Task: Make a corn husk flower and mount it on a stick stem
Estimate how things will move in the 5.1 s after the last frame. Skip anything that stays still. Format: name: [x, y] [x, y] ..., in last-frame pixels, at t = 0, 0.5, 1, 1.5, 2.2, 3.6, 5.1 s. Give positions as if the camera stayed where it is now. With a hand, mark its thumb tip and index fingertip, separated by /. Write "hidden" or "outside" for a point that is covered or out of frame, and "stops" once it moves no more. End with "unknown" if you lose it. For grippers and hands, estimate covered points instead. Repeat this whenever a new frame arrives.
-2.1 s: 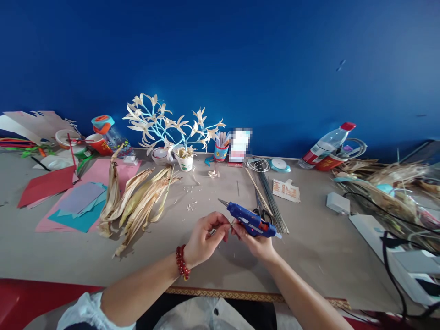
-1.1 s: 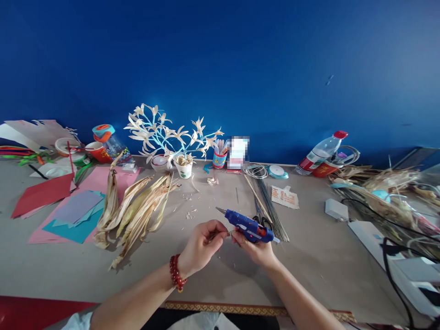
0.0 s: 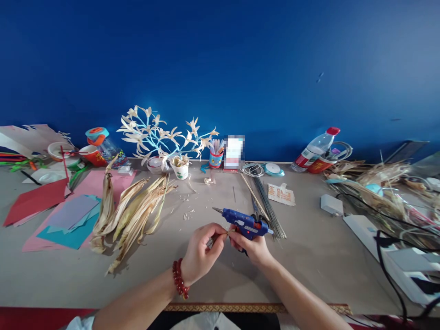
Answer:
blue hot glue gun: [245, 223] [249, 221] [243, 221] [246, 221] [241, 217] [230, 231] [230, 232]
thin stick stem: [226, 234] [228, 233] [226, 232] [226, 230] [214, 219] [204, 215] [206, 214]
left hand: [224, 234]/[227, 242] [226, 232]/[227, 240] [226, 230]/[225, 239] [225, 229]/[226, 232] [215, 218]/[211, 224] [207, 212]/[203, 219] [207, 211]/[203, 219]
right hand: [230, 231]/[230, 233] [232, 227]/[233, 230] [229, 227]/[231, 232] [229, 226]/[230, 228] [232, 223]/[231, 224] [230, 234]/[235, 237] [231, 234]/[236, 237]

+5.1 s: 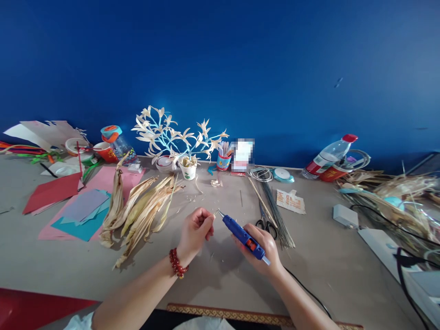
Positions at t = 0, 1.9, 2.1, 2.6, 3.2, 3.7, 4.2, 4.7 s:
blue hot glue gun: [244, 237] [301, 223] stops
thin stick stem: [213, 216] [212, 212] [212, 211] [205, 206] [212, 212] [217, 215] [216, 215] [214, 213]
small corn husk petal: hidden hidden hidden [223, 187] [223, 213] [230, 215] [228, 220] [229, 221]
left hand: [215, 214]/[210, 222] [211, 212]/[208, 221] [211, 213]/[209, 221] [205, 208]/[204, 213] [213, 215]/[213, 219] [216, 217]/[215, 222] [216, 216]/[215, 221] [213, 215]/[214, 218]
right hand: [238, 239]/[244, 243] [310, 226]/[305, 217] [259, 204]/[257, 202] [224, 190]/[223, 191] [228, 220]/[222, 216] [228, 220]/[231, 218] [227, 219]/[230, 220] [229, 223]/[226, 224]

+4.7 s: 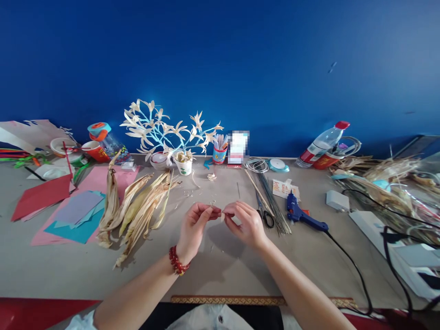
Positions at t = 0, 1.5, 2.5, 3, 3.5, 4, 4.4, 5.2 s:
thin stick stem: [212, 206] [218, 216] [217, 217] [218, 217] [219, 217] [220, 218] [220, 220] [223, 224]
small corn husk petal: [228, 214] [225, 214] [226, 217] [225, 217] [227, 216] [228, 216] [216, 210] [223, 211]
left hand: [211, 208]/[212, 212] [218, 215]/[220, 223] [217, 217]/[219, 224] [218, 217]/[220, 226] [218, 217]/[220, 226] [220, 218]/[222, 226] [220, 216]/[220, 223] [224, 221]/[222, 225]

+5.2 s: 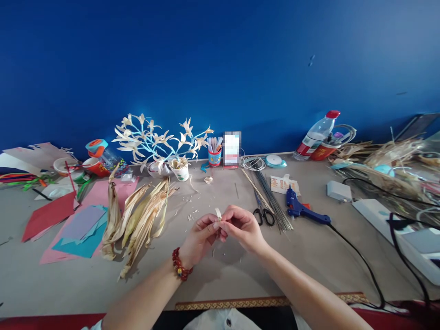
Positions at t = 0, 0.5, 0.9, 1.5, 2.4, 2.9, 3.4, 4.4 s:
blue hot glue gun: [298, 208] [298, 208] [298, 208] [300, 205] [243, 231] [237, 227] [234, 228] [231, 232]
thin stick stem: [218, 226] [217, 226] [212, 219] [210, 215] [206, 213] stops
small corn husk petal: [218, 214] [217, 213] [211, 207] [210, 204] [204, 202] stops
left hand: [219, 223]/[219, 228] [218, 222]/[218, 227] [213, 217]/[212, 223] [211, 214]/[210, 220] [205, 210]/[205, 219] stops
right hand: [220, 224]/[223, 227] [219, 221]/[222, 224] [244, 216]/[239, 207] [309, 212]/[302, 201] [237, 232]/[240, 232] [236, 229]/[243, 236] stops

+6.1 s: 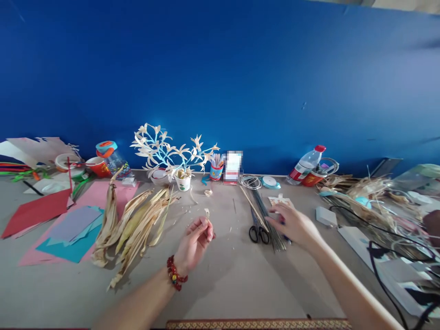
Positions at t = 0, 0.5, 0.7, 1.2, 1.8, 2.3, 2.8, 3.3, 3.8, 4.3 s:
thin stick stem: [207, 222] [203, 217] [202, 217] [213, 227] [214, 226] [209, 223] [212, 225] [216, 231] stops
small corn husk petal: [206, 212] [202, 209] [200, 208] [214, 218] [214, 216] [209, 213] [212, 216] [218, 221] stops
small corn husk petal: hidden [208, 192] [219, 198] [224, 223] [221, 229] [220, 230] [228, 227] [226, 226] stops
left hand: [208, 222]/[207, 229] [203, 218]/[202, 225] [203, 217]/[201, 223] [214, 225]/[213, 232] [214, 226]/[215, 232] [211, 223]/[212, 228] [213, 224]/[214, 229] [217, 229]/[218, 236] stops
right hand: [268, 219]/[267, 215] [212, 192]/[214, 194] [218, 197]/[219, 199] [226, 222]/[228, 218] [223, 224]/[225, 223] [222, 228]/[218, 227] [226, 225]/[227, 226] [225, 225]/[226, 226] [224, 224]/[227, 225] [225, 224]/[227, 223]

